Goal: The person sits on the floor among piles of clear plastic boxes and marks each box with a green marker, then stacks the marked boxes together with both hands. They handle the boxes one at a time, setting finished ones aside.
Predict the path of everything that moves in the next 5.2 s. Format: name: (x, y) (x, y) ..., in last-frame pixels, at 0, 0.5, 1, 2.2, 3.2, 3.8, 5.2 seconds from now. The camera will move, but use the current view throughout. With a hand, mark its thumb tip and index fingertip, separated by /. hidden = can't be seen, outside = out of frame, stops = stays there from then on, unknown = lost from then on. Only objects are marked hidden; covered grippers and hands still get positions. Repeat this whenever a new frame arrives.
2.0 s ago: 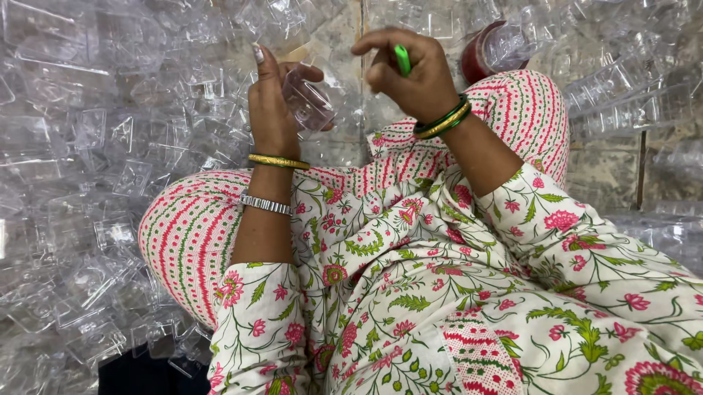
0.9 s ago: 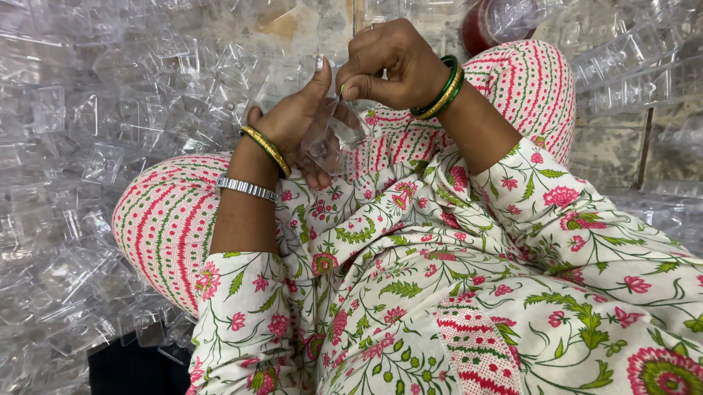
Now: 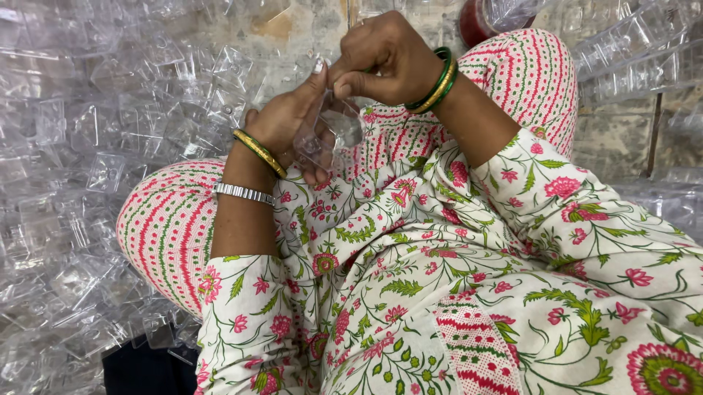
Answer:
green marker: hidden (377, 67) (369, 62) (376, 15) outside (351, 44) (334, 55)
stack of clear plastic boxes: (328, 129) (321, 115) (301, 88) (292, 66) (323, 73) (325, 98) (283, 62)
left hand: (317, 66)/(351, 115) (290, 44)/(342, 88) (243, 29)/(293, 44) (255, 27)/(281, 55) (313, 64)/(321, 46) (299, 51)/(336, 84) (298, 51)/(264, 35)
right hand: (338, 98)/(339, 87) (343, 95)/(346, 88) (335, 75)/(338, 79) (371, 26)/(368, 5) (366, 9)/(348, 23) (355, 35)/(358, 46) (339, 37)/(338, 66)

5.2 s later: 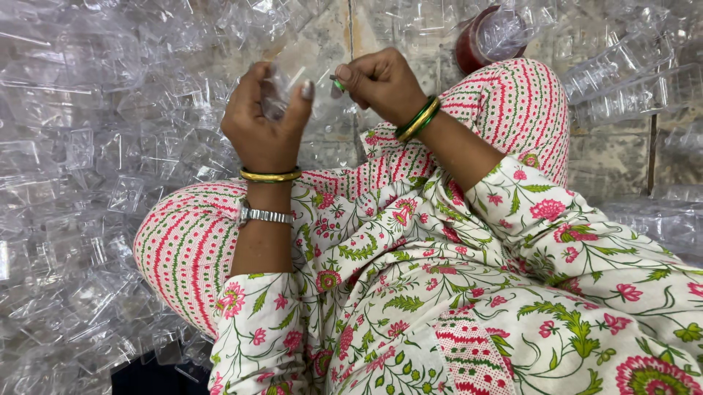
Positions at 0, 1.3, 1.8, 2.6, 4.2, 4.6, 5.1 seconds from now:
green marker: (338, 84) (415, 23) (383, 34) (380, 40) hidden (384, 39) (351, 70)
stack of clear plastic boxes: (291, 92) (264, 62) (305, 99) (322, 89) (307, 94) (316, 92) (290, 89)
left hand: (305, 82)/(274, 68) (288, 63)/(246, 52) (325, 104)/(286, 94) (343, 115)/(306, 65) (330, 96)/(304, 71) (336, 110)/(303, 69) (315, 99)/(271, 70)
right hand: (342, 69)/(342, 94) (389, 37)/(384, 29) (351, 61)/(349, 53) (372, 61)/(368, 22) (409, 54)/(411, 34) (372, 57)/(373, 51) (335, 83)/(331, 44)

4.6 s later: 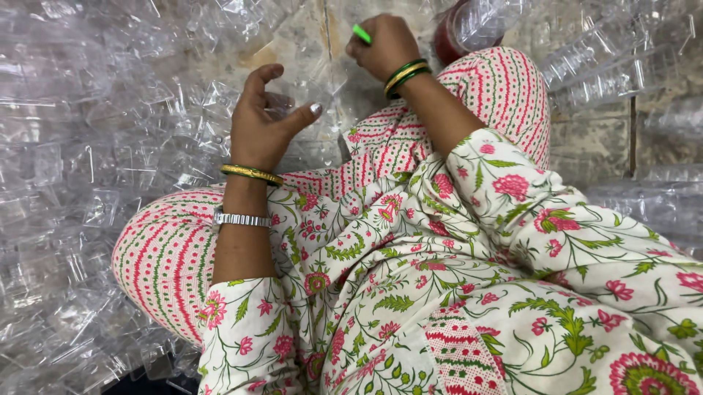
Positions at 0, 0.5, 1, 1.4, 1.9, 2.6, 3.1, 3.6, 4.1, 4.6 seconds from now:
green marker: (361, 34) (330, 67) (353, 45) (364, 50) (363, 58) (355, 59) (344, 63) (368, 30) (358, 44) (358, 46)
stack of clear plastic boxes: (294, 92) (268, 90) (277, 88) (293, 76) (290, 77) (296, 86) (291, 79) (299, 83) stops
clear plastic box: hidden (311, 68) (312, 46) hidden hidden hidden hidden hidden hidden hidden
left hand: (316, 109)/(280, 69) (295, 99)/(247, 72) (293, 106)/(246, 80) (307, 110)/(262, 63) (312, 111)/(263, 42) (320, 113)/(269, 51) (317, 108)/(270, 59) (316, 115)/(285, 64) (317, 118)/(290, 64) (319, 118)/(285, 54)
right hand: (351, 53)/(351, 47) (315, 81)/(308, 42) (330, 63)/(327, 46) (333, 73)/(334, 56) (328, 84)/(325, 65) (322, 70)/(321, 52) (313, 76)/(315, 38) (334, 46)/(336, 36) (327, 49)/(321, 41) (326, 61)/(324, 26)

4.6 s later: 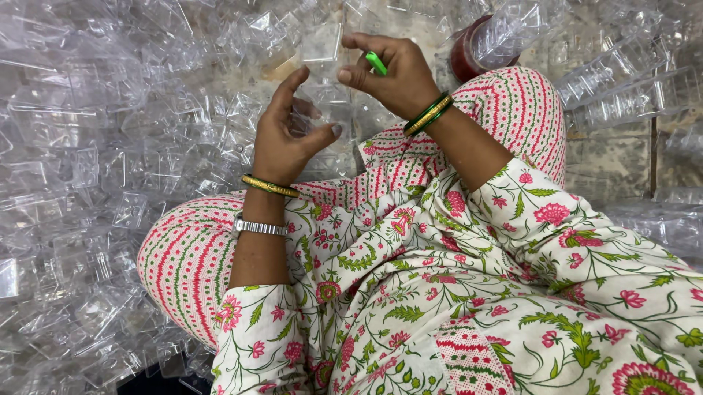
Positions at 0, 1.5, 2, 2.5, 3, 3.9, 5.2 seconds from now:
green marker: (376, 64) (388, 68) (375, 66) (351, 106) (341, 92) (368, 44) (358, 65)
stack of clear plastic boxes: (319, 97) (321, 102) (321, 128) (328, 149) (305, 107) (289, 104) (292, 108)
left hand: (336, 131)/(306, 70) (299, 97)/(301, 71) (290, 93)/(332, 106) (307, 106)/(343, 134) (301, 97)/(294, 101) (230, 86)/(272, 71) (232, 81)/(282, 90)
right hand: (345, 77)/(344, 44) (350, 93)/(348, 84) (376, 53)/(350, 65) (354, 101)/(359, 106) (343, 83)/(356, 101) (364, 42)/(347, 17) (335, 66)/(356, 39)

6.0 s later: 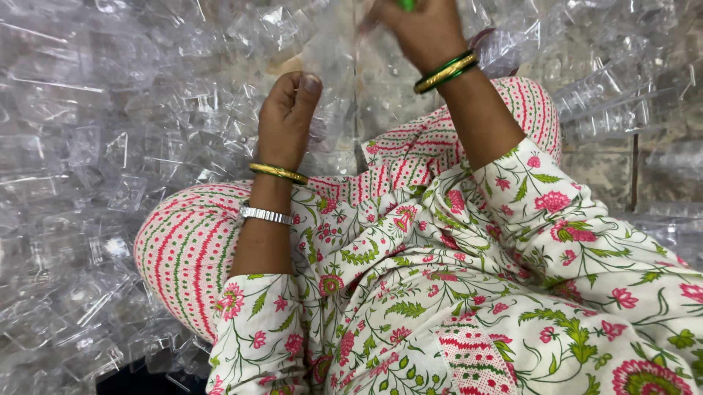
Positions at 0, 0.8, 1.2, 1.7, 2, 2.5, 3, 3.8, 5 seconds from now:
green marker: hidden hidden (339, 64) (301, 65) (347, 83) (370, 64) (374, 78) (442, 12) (410, 61)
stack of clear plastic boxes: (324, 99) (304, 93) (283, 82) (267, 86) (284, 89) (304, 100) (305, 94) (333, 111) (346, 81)
clear plastic box: hidden hidden hidden hidden (327, 53) (349, 81) (374, 112) (399, 29) hidden
left hand: (311, 75)/(317, 79) (227, 84)/(238, 64) (217, 81)/(227, 63) (219, 80)/(224, 60) (241, 74)/(246, 56) (249, 71)/(274, 59) (282, 70)/(291, 77) (326, 106)/(321, 101) (349, 129)/(285, 38)

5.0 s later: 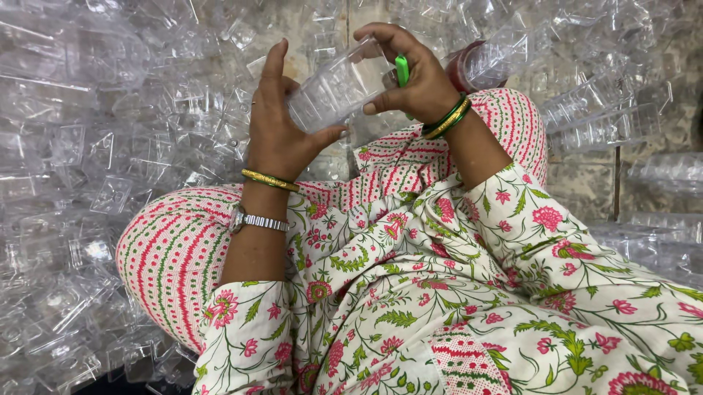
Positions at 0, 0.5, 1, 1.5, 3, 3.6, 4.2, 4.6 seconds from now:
green marker: (402, 70) (408, 68) (411, 92) (435, 137) (567, 208) (510, 92) (287, 111) hidden
stack of clear plastic boxes: (338, 88) (337, 85) (348, 102) (389, 115) hidden hidden hidden hidden
left hand: (341, 135)/(279, 44) (333, 125)/(277, 44) (342, 139)/(317, 85) (383, 166)/(354, 94) outside (1, 185)/(18, 135) (101, 107)/(73, 97) (140, 85)/(117, 75)
right hand: (369, 114)/(362, 36) (371, 110)/(376, 5) (367, 136)/(362, 43) (394, 168)/(415, 84) (537, 196)/(585, 185) (467, 89)/(462, 83) (287, 106)/(260, 109) unknown

